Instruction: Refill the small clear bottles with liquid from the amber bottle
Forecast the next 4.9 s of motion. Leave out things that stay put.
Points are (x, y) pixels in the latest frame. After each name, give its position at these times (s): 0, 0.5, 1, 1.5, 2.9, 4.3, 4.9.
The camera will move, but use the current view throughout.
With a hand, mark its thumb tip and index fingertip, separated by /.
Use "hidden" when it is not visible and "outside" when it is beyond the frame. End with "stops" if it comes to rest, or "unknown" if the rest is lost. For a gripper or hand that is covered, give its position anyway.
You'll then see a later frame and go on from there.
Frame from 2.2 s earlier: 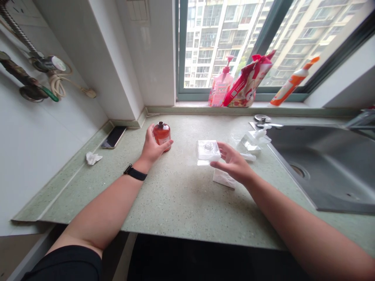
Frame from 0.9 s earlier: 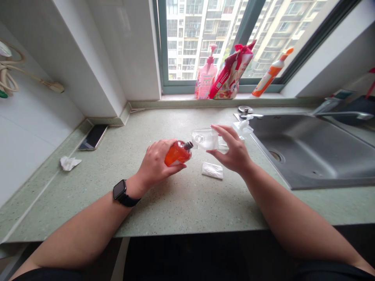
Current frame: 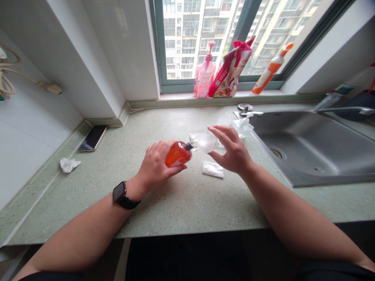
clear square bottle: (204, 141) (205, 140) (206, 139) (206, 138) (208, 137) (209, 136) (210, 135)
left hand: (186, 167)/(178, 142) (187, 167)/(178, 142) (188, 167)/(179, 143) (189, 168)/(180, 143) (190, 169)/(181, 142) (193, 170)/(183, 142) (193, 170)/(183, 142)
right hand: (208, 149)/(209, 127) (211, 149)/(211, 127) (211, 149)/(211, 129) (213, 148)/(213, 129) (216, 146)/(214, 128) stops

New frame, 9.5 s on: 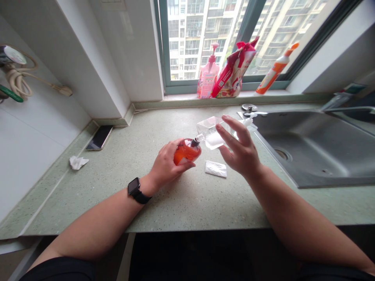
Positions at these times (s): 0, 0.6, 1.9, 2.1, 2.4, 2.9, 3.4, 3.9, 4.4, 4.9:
right hand: (222, 142)/(218, 128) (222, 142)/(218, 129) (221, 141)/(217, 131) (221, 142)/(216, 131) (217, 145)/(216, 131) (208, 151)/(215, 129) (209, 150)/(220, 125) (209, 150)/(225, 123) stops

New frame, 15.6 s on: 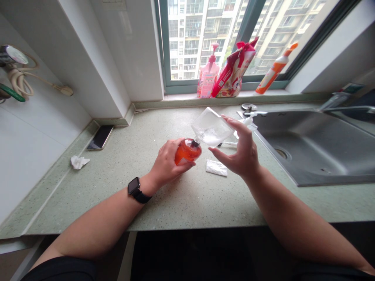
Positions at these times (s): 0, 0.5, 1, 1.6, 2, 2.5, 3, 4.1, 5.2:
clear square bottle: (211, 127) (209, 127) (205, 127) (204, 128) (203, 128) (203, 129) (203, 129) (200, 130) (199, 130)
left hand: (195, 164)/(187, 141) (194, 164)/(186, 141) (195, 166)/(184, 144) (197, 169)/(185, 145) stops
right hand: (209, 150)/(228, 121) (209, 149)/(226, 121) (206, 149)/(223, 121) (206, 149)/(222, 122) (207, 149)/(221, 122) (206, 149)/(221, 122) stops

